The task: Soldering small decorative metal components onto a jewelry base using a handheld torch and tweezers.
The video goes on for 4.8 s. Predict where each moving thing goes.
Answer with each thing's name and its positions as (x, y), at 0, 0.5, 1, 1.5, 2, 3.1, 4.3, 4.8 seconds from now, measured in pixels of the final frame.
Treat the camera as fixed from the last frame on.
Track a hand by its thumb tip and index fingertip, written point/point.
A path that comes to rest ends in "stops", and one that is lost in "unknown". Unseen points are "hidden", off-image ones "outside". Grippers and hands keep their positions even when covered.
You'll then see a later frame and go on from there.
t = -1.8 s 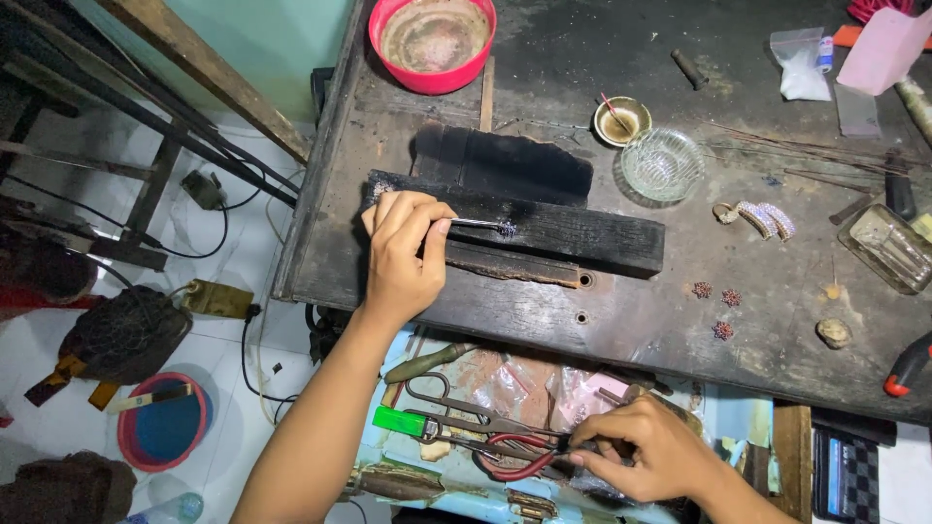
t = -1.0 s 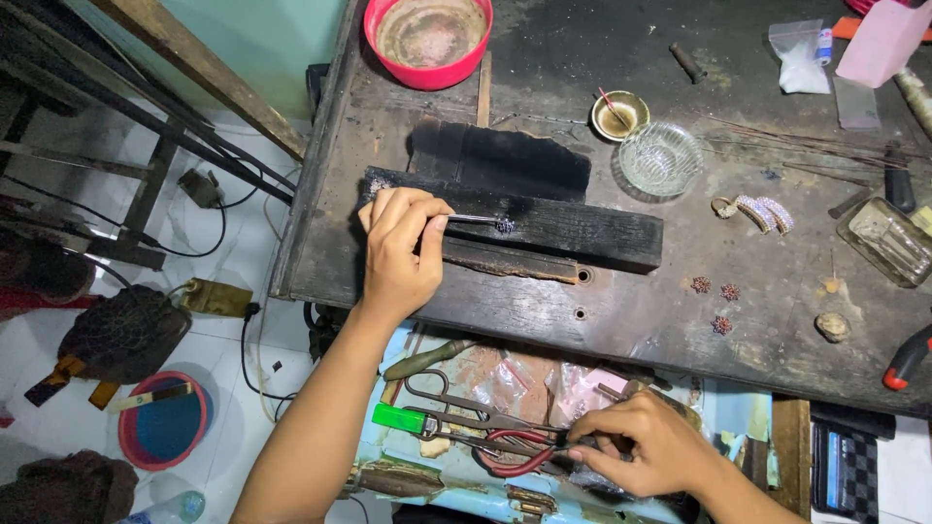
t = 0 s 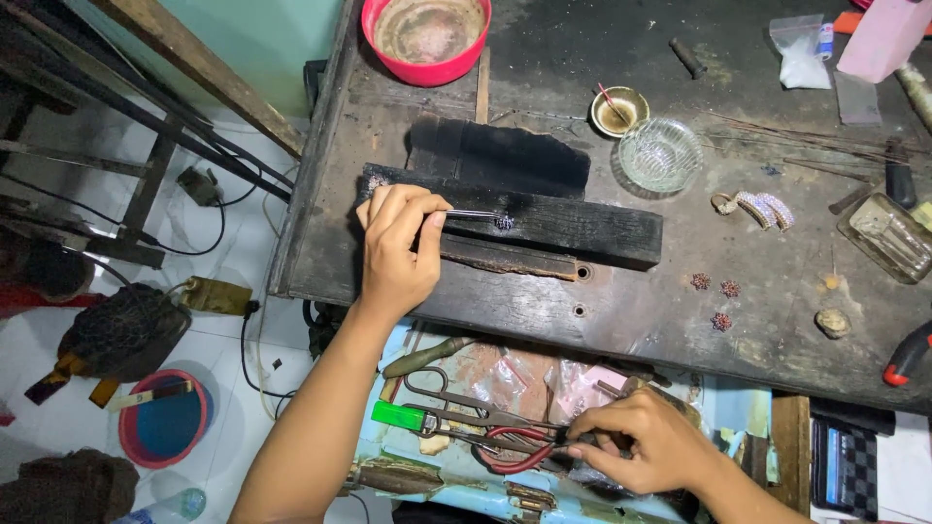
metal tweezers: (454, 213) (456, 206) (454, 222) (446, 230) (472, 280) (489, 316) stops
ribbed glass bowl: (658, 156) (658, 156) (658, 156) (664, 155) (632, 244) (559, 306) stops
left hand: (436, 213)/(448, 213) (431, 210)/(443, 206) (450, 229)/(443, 223) (443, 235)/(439, 234) (471, 288)/(471, 281) (500, 316)/(505, 310) stops
right hand: (570, 451)/(565, 442) (569, 455)/(568, 445) (690, 199)/(703, 130) (660, 200)/(678, 97) (621, 304)/(667, 185) (550, 355)/(587, 273) stops

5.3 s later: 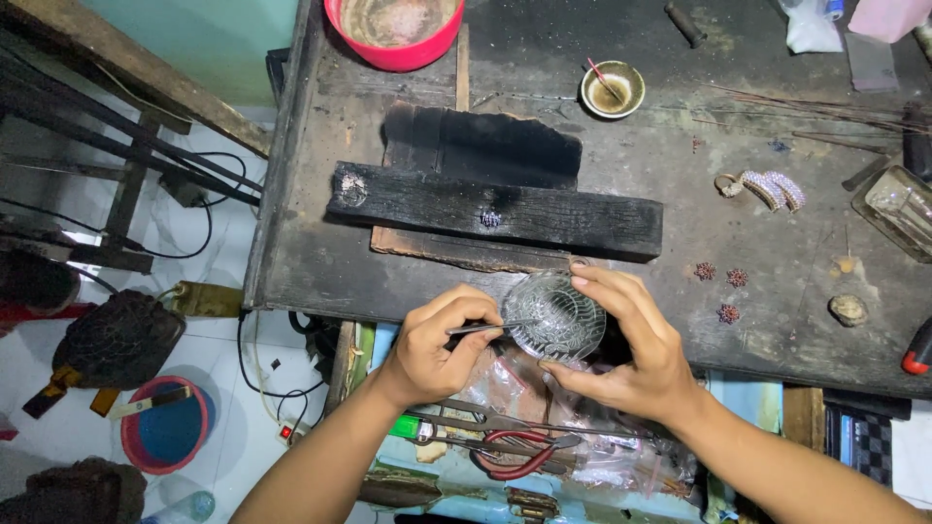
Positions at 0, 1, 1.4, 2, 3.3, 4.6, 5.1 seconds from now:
metal tweezers: (481, 327) (479, 326) (475, 320) (462, 308) (418, 289) (425, 249) (419, 220)
ribbed glass bowl: (553, 316) (554, 317) (558, 315) (563, 318) (733, 132) (672, 153) (672, 153)
left hand: (491, 326)/(497, 321) (492, 327)/(496, 318) (489, 314)/(491, 316) (468, 303)/(465, 307) (423, 291)/(419, 285) (424, 239)/(428, 247) (418, 214)/(424, 219)
right hand: (545, 364)/(578, 283) (543, 365)/(577, 283) (545, 354)/(574, 282) (548, 357)/(580, 283) (703, 180)/(787, 70) (696, 236)/(726, 219) (552, 387)/(566, 382)

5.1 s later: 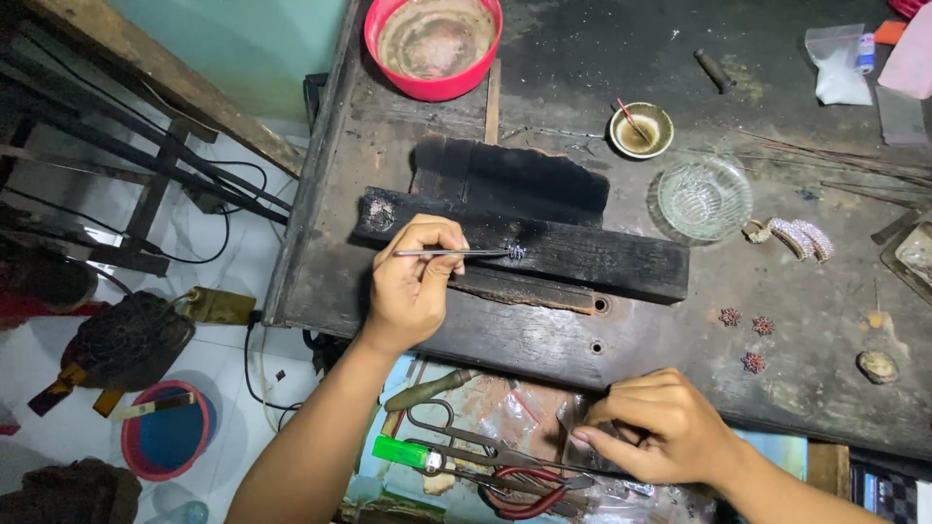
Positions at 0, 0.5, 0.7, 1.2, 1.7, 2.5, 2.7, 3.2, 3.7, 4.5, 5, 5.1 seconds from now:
metal tweezers: (451, 253) (454, 256) (455, 255) (456, 257) (456, 257) (456, 256) (456, 256) (454, 256) (518, 351) (505, 342) stops
soldering torch: (313, 96) (313, 96) (313, 96) (313, 96) (313, 96) (313, 96) (313, 96) (313, 96) (313, 96) (313, 96) (303, 150) (239, 152)
light blue tool drawer: (553, 458) (553, 458) (553, 458) (553, 458) (553, 458) (553, 458) (553, 458) (553, 458) (553, 458) (564, 451) (567, 432) (573, 441)
left hand: (452, 247)/(457, 252) (456, 248)/(462, 251) (458, 249)/(463, 253) (459, 250)/(464, 252) (458, 248)/(465, 251) (457, 249)/(464, 251) (458, 249)/(465, 251) (458, 250)/(461, 252) (509, 360)/(504, 359) (244, 228)/(238, 210) (243, 210)/(249, 202) (227, 203)/(235, 197)
right hand: (576, 431)/(590, 425) (575, 432)/(592, 425) (575, 432)/(593, 425) (575, 432)/(595, 425) (576, 430)/(593, 425) (577, 431)/(594, 424) (577, 431)/(594, 425) (577, 431)/(594, 426) outside outside/(514, 517) (509, 498)/(521, 425) (515, 502)/(526, 442)

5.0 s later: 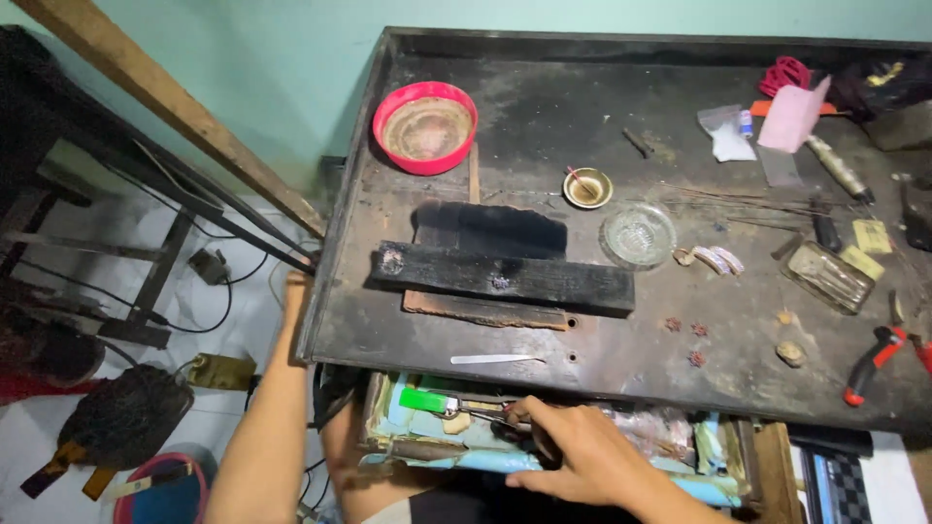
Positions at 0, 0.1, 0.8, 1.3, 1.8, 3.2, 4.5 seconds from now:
metal tweezers: (497, 360) (497, 360) (497, 360) (497, 360) (497, 360) (497, 360) (541, 405)
soldering torch: (323, 218) (274, 222) (262, 511) (486, 398) (560, 414) (496, 407) (462, 381)
green lighter: (427, 400) (427, 400) (427, 400) (448, 416) (453, 417) (433, 422) (433, 422)
left hand: (272, 269)/(277, 262) (260, 264)/(267, 259) (332, 515)/(333, 498) (436, 417)/(445, 400) (467, 402)/(465, 398) (464, 466)/(454, 433) (454, 445)/(450, 427)
right hand: (511, 483)/(516, 422) (516, 481)/(521, 432) outside (492, 476)/(479, 469) (554, 506)/(577, 442) (480, 497)/(501, 425) (526, 420)/(531, 414)

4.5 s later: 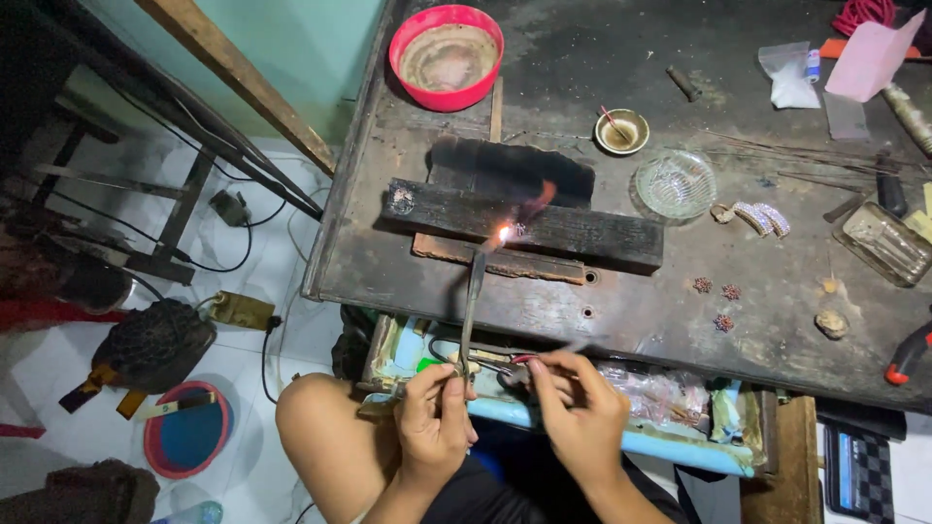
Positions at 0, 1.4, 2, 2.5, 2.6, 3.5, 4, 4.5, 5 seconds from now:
metal tweezers: (550, 357) (590, 257) (559, 252) (554, 257) stops
right hand: (533, 369)/(539, 363) (588, 273)/(597, 262) (571, 276)/(574, 278) (570, 282)/(572, 280) stops

